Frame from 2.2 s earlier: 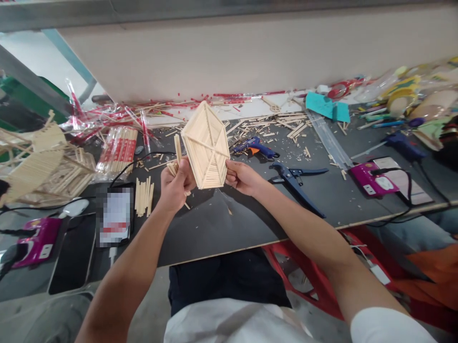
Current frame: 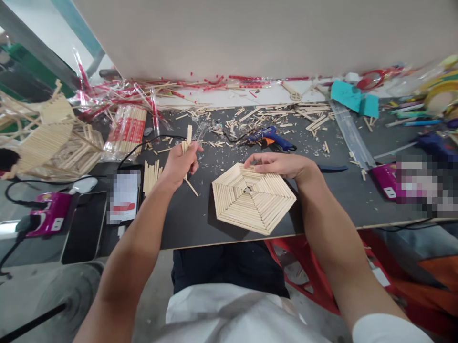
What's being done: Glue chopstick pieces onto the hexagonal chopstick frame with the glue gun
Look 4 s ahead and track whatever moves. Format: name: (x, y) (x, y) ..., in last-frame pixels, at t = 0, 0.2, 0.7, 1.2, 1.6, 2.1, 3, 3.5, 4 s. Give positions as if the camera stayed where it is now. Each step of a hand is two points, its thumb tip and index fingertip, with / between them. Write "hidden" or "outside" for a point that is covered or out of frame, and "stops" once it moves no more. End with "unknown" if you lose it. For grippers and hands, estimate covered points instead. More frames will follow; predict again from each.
hexagonal chopstick frame: (252, 197) (244, 191) (238, 193) (231, 196) (228, 191) (230, 197) (218, 173) stops
wide chopstick piece: (184, 148) (182, 149) (183, 148) hidden hidden hidden (192, 152) (213, 164) hidden
wide chopstick piece: (190, 137) (187, 136) (187, 136) (203, 151) (204, 154) (208, 159) (202, 142) (229, 158) (238, 149)
left hand: (200, 140)/(201, 151) (197, 140)/(199, 151) (198, 140)/(199, 151) (206, 159)/(198, 166) (211, 166)/(204, 166) (212, 167)/(208, 168) (205, 146)/(206, 150) (227, 162)/(225, 167) (212, 157)/(215, 147)
right hand: (252, 174)/(245, 170) (243, 165)/(242, 162) (241, 171)/(251, 168) (235, 172)/(255, 176) (236, 167)/(241, 165) (238, 207)/(225, 179) (217, 188)/(215, 176) (227, 159)/(227, 159) (243, 142)/(242, 147)

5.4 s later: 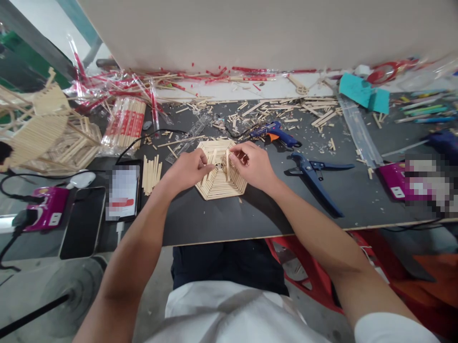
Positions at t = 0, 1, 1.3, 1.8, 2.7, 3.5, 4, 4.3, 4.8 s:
thin chopstick piece: hidden hidden hidden (158, 157) (221, 154) (216, 146) (217, 144) (226, 152) (228, 156)
thin chopstick piece: hidden hidden hidden hidden (223, 164) (221, 153) (219, 146) (228, 154) hidden
left hand: (213, 167)/(206, 167) (162, 154)/(153, 161) (162, 172)/(154, 164) (164, 164)/(155, 170) (229, 159)/(224, 160) (225, 152)/(214, 130) (227, 156)/(217, 133) (237, 175)/(226, 134) (235, 185)/(229, 132)
right hand: (231, 156)/(229, 154) (235, 154)/(231, 156) (234, 155)/(231, 157) (235, 155)/(231, 156) (224, 193)/(218, 148) (230, 177)/(227, 140) (218, 148)/(220, 145) (222, 150)/(226, 153) (221, 151)/(225, 154)

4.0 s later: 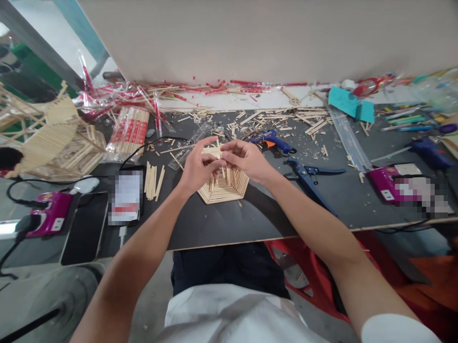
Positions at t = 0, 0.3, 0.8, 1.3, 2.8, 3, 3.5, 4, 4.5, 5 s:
blue glue gun: (272, 139) (272, 139) (272, 139) (272, 139) (272, 139) (272, 139) (267, 139) (264, 128) (248, 139) (248, 140)
thin chopstick piece: (218, 151) (227, 158) (229, 161) (227, 159) (222, 157) (222, 156) (218, 152) (219, 153) stops
thin chopstick piece: (220, 152) (229, 160) hidden hidden hidden hidden hidden hidden hidden hidden
left hand: (228, 162)/(218, 140) (238, 180)/(226, 142) (236, 189)/(229, 140) (235, 188)/(226, 136) (232, 181)/(219, 136) (231, 177)/(219, 136) (226, 176)/(209, 131) (225, 177)/(208, 128) (226, 179)/(211, 129) (226, 180)/(213, 131)
right hand: (219, 155)/(221, 152) (223, 156)/(227, 159) (223, 157)/(226, 160) (228, 160)/(231, 162) (248, 296)/(232, 265) (243, 200)/(226, 211) (261, 148)/(274, 139) (260, 143)/(266, 133) (250, 152)/(253, 147) (251, 152)/(252, 148)

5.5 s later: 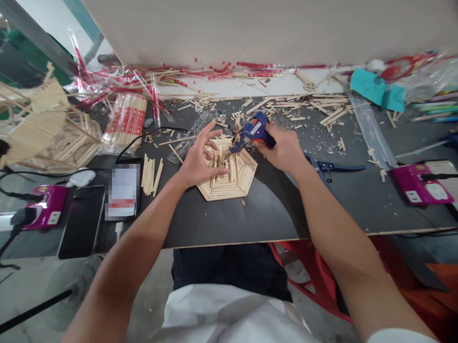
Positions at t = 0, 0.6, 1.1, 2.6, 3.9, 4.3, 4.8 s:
blue glue gun: (254, 131) (256, 125) (258, 123) (262, 116) (274, 129) stops
right hand: (256, 144)/(258, 138) (259, 140)/(259, 133) (258, 138)/(259, 131) (259, 132)/(262, 124) (240, 188)/(232, 158) (238, 185)/(231, 154) (239, 183)/(233, 152)

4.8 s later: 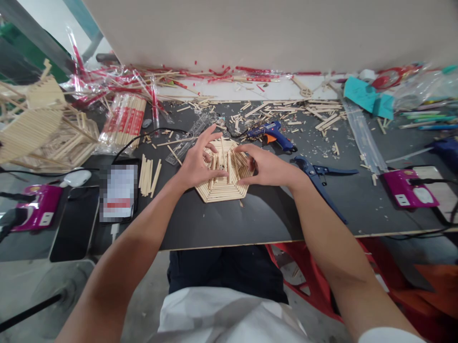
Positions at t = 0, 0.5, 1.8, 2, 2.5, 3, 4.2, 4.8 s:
left hand: (228, 180)/(218, 124) (228, 181)/(219, 125) (229, 182)/(222, 127) (229, 183)/(222, 127) (230, 182)/(223, 127) (230, 181)/(222, 127) (236, 178)/(229, 130) (235, 182)/(223, 126)
right hand: (238, 185)/(232, 154) (228, 177)/(229, 144) (229, 184)/(226, 149) (228, 180)/(228, 139) (226, 182)/(222, 151) (224, 175)/(224, 145) (229, 158)/(227, 153) (227, 165)/(229, 172)

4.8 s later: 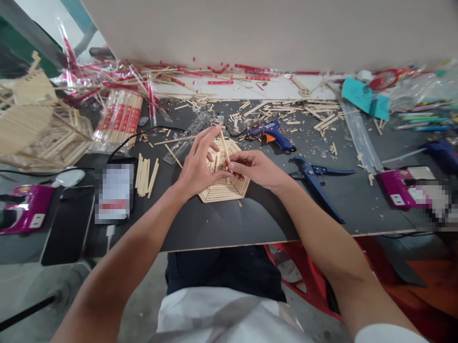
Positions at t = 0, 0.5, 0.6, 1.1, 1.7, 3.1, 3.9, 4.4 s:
left hand: (234, 182)/(223, 126) (237, 181)/(225, 126) (237, 181)/(225, 126) (237, 182)/(225, 124) (226, 152)/(222, 152) (218, 154)/(216, 149) (217, 149)/(216, 148) (215, 146)/(213, 145)
right hand: (226, 166)/(228, 172) (226, 165)/(227, 170) (226, 164)/(227, 169) (227, 164)/(230, 170) (227, 165)/(224, 171) (238, 152)/(229, 154) (241, 146)/(237, 153) (240, 154)/(239, 143)

